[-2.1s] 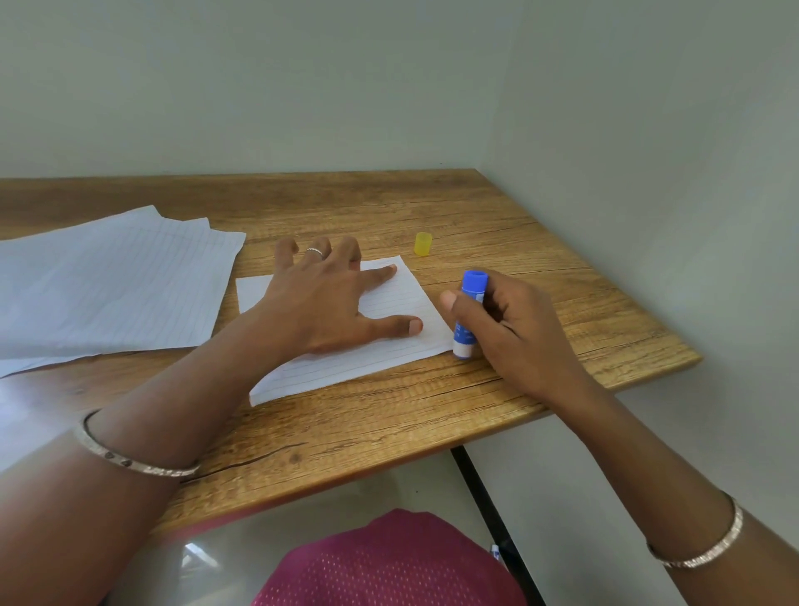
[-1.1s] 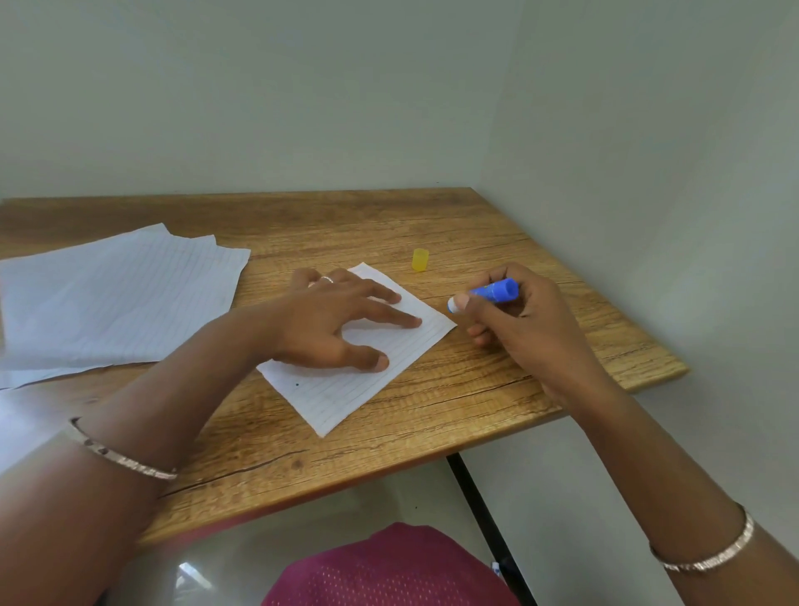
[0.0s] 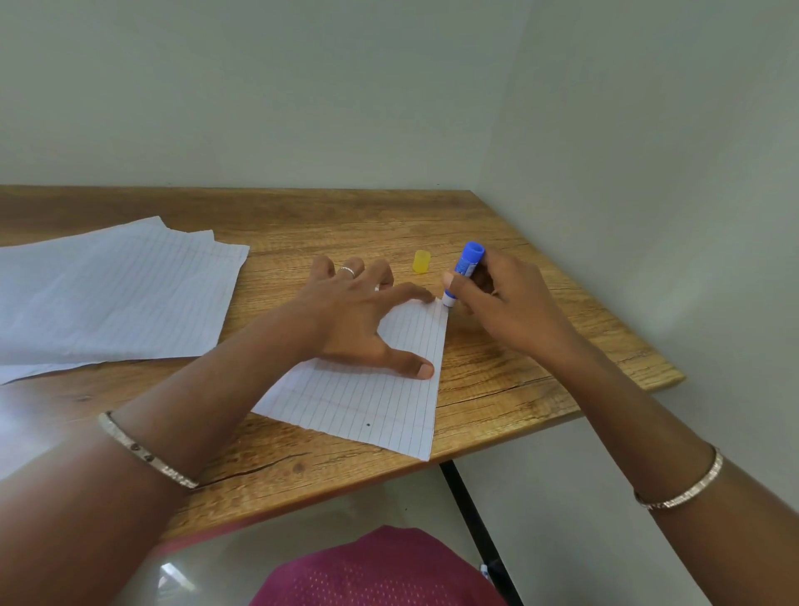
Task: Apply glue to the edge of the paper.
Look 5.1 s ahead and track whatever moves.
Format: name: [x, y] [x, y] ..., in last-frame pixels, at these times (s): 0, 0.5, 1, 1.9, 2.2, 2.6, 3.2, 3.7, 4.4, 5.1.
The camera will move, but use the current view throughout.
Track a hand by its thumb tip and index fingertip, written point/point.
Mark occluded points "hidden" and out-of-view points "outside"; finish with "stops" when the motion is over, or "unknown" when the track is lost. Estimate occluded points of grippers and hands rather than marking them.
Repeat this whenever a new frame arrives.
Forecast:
blue glue stick: [463, 272] [465, 270] [451, 288] [457, 296] [459, 276] [453, 304] [464, 329] [451, 313] [445, 300] [478, 337]
lined paper sheet: [362, 379] [356, 368] [357, 372] [358, 361] [361, 364] [365, 364] [368, 358] [369, 353] stops
left hand: [430, 362]/[431, 288] [437, 360]/[436, 290] [436, 357]/[434, 288] [434, 327]/[432, 291] [431, 338]/[431, 290] [419, 319]/[423, 287] [420, 324]/[414, 280] [414, 316]/[402, 272] [412, 314]/[397, 269] [410, 311]/[394, 266]
right hand: [444, 274]/[456, 286] [447, 271]/[458, 283] [433, 290]/[447, 302] [435, 296]/[446, 309] [440, 273]/[450, 289] [433, 306]/[448, 317] [441, 325]/[456, 339] [431, 311]/[446, 325] [424, 300]/[440, 314] [453, 335]/[470, 355]

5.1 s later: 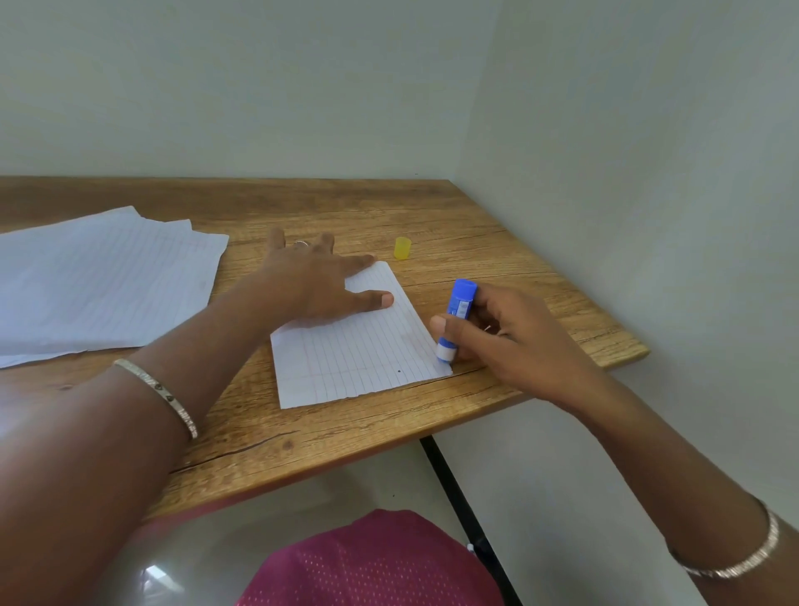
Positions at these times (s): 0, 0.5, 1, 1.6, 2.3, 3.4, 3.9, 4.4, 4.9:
blue glue stick: [457, 316] [435, 299] [456, 295] [420, 270] [467, 275] [445, 277] [437, 310] [487, 272] [455, 251]
lined paper sheet: [352, 335] [351, 325] [349, 318] [340, 320] [368, 335] [364, 339] [361, 343] [363, 336] [360, 330]
left hand: [392, 294]/[374, 253] [386, 291]/[365, 248] [383, 286]/[353, 236] [374, 273]/[365, 270] [408, 329]/[400, 285] [414, 328]/[426, 294] [416, 328]/[423, 295] [409, 332]/[423, 302] [390, 338]/[409, 313]
right hand: [433, 315]/[450, 333] [418, 300]/[434, 315] [437, 304]/[439, 300] [400, 281]/[405, 277] [449, 271]/[456, 286] [428, 274]/[441, 289] [417, 314]/[426, 320] [478, 266]/[476, 257] [446, 255]/[454, 237]

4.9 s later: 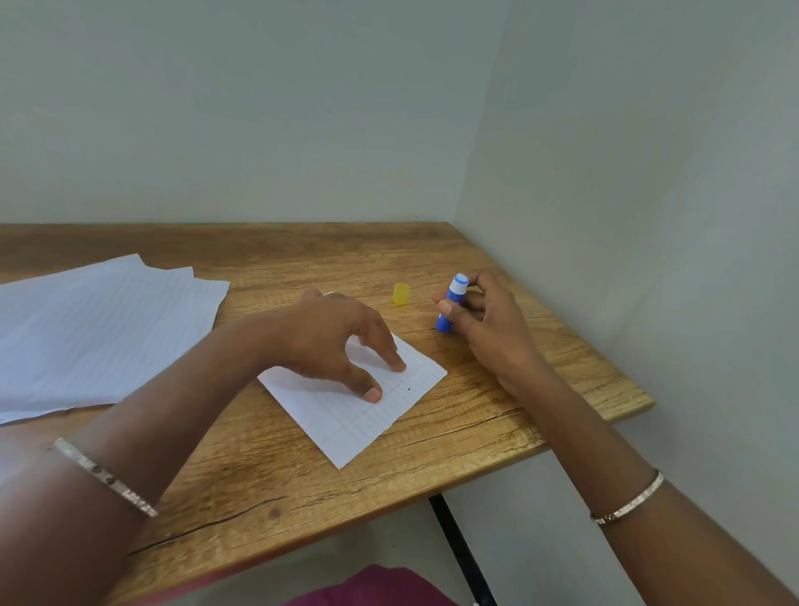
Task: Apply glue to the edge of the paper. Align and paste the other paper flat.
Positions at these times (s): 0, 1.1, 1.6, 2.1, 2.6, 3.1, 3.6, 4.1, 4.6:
blue glue stick: [452, 302] [434, 311] stops
lined paper sheet: [350, 400] [312, 427] stops
lined paper sheet: [107, 340] [116, 338] [118, 337] [128, 340] [130, 242] [325, 278] [341, 281] [343, 325] [359, 340]
left hand: [386, 391]/[406, 363] [55, 329]/outside [75, 341]/[0, 349] [120, 338]/[38, 339] [140, 199]/[133, 192] [224, 236]/[235, 251] [230, 251]/[255, 237] [250, 285]/[253, 273] [259, 307]/[257, 300]
right hand: [443, 303]/[452, 285] [312, 341]/[315, 342] [266, 374]/[269, 376] [161, 436]/[179, 375] [163, 336]/[181, 228] [389, 262]/[391, 255] [434, 284]/[391, 250] [422, 330]/[409, 303] [408, 317]/[393, 308]

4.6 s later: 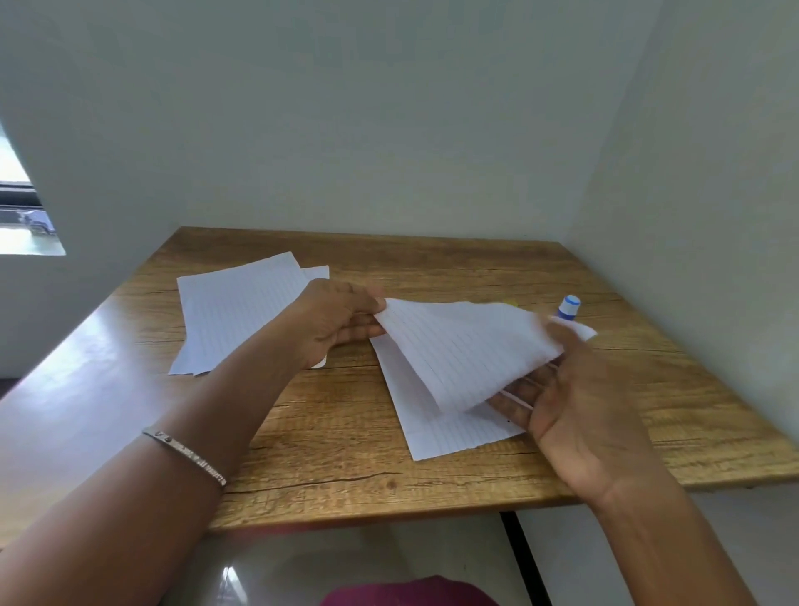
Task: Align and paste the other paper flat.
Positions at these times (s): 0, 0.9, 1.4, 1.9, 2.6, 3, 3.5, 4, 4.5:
lined paper sheet: [472, 347] [470, 340] [457, 356] [450, 360] stops
left hand: [384, 308]/[382, 302] [376, 310]/[376, 306] [374, 312]/[368, 303] [373, 310]/[365, 300] [373, 309]/[363, 303] [373, 311]/[363, 303] [370, 314]/[360, 306] [377, 308]/[365, 311] [408, 353]/[380, 322]
right hand: [526, 330]/[508, 322] [485, 366]/[509, 316] [474, 378]/[498, 335] [461, 392]/[491, 341] [443, 426]/[467, 352] [442, 427]/[464, 353] [441, 428]/[465, 360] [437, 427]/[462, 362] [439, 426]/[468, 352]

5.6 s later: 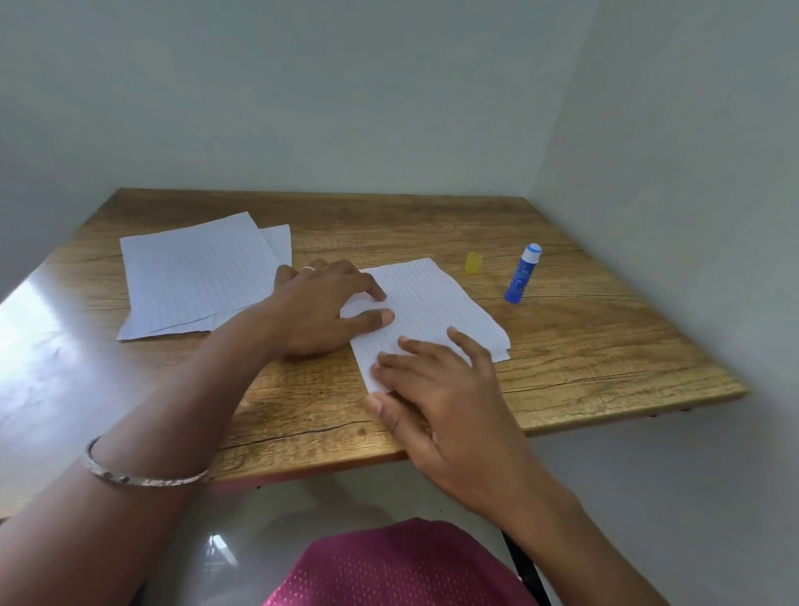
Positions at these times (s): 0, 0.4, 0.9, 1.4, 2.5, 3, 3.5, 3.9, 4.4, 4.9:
lined paper sheet: [422, 319] [420, 322] [420, 324] [420, 324] [408, 323] [405, 324] [413, 336] [413, 338] [403, 268] [397, 267]
left hand: [394, 318]/[383, 296] [396, 350]/[386, 293] [395, 348]/[390, 292] [395, 333]/[385, 296] [376, 284]/[353, 264] [372, 276]/[345, 278] [366, 287]/[341, 275] [372, 279]/[360, 261] [347, 195]/[345, 205] [349, 179]/[344, 190]
right hand: [377, 396]/[375, 375] [413, 402]/[406, 377] [492, 367]/[482, 357] [489, 296]/[496, 349] [422, 334]/[449, 289] [427, 325]/[445, 287] [409, 285]/[435, 267] [405, 274]/[413, 270] [413, 192]/[427, 174] [428, 177]/[431, 185]

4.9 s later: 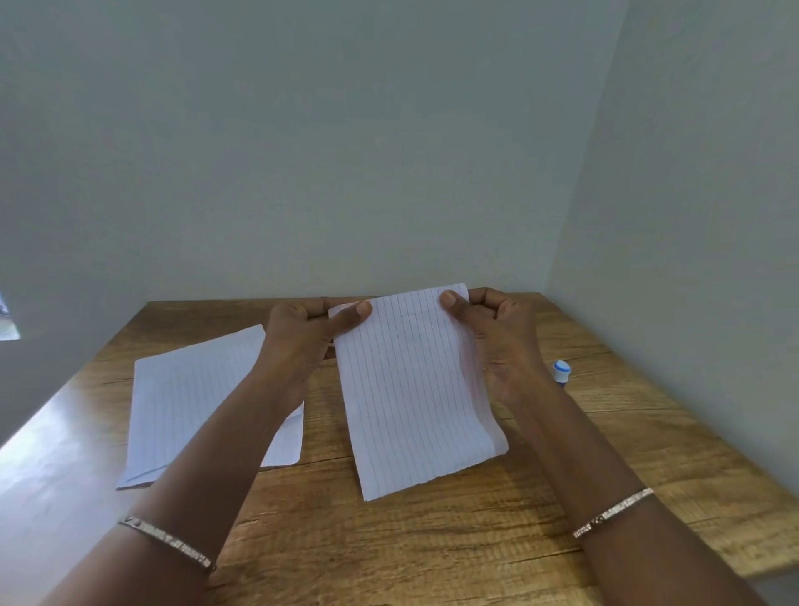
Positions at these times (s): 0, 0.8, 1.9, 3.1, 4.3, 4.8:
lined paper sheet: [416, 390] [422, 388] [413, 396] [389, 372] [388, 349] [394, 347]
left hand: [365, 305]/[361, 312] [372, 304]/[375, 312] [393, 305]/[390, 309] [351, 287]/[350, 292] [379, 287]/[372, 290] [374, 280]/[368, 283]
right hand: [445, 298]/[448, 303] [451, 291]/[438, 296] [421, 303]/[421, 303] [428, 329]/[432, 326] [452, 298]/[449, 296] [450, 302]/[450, 295]

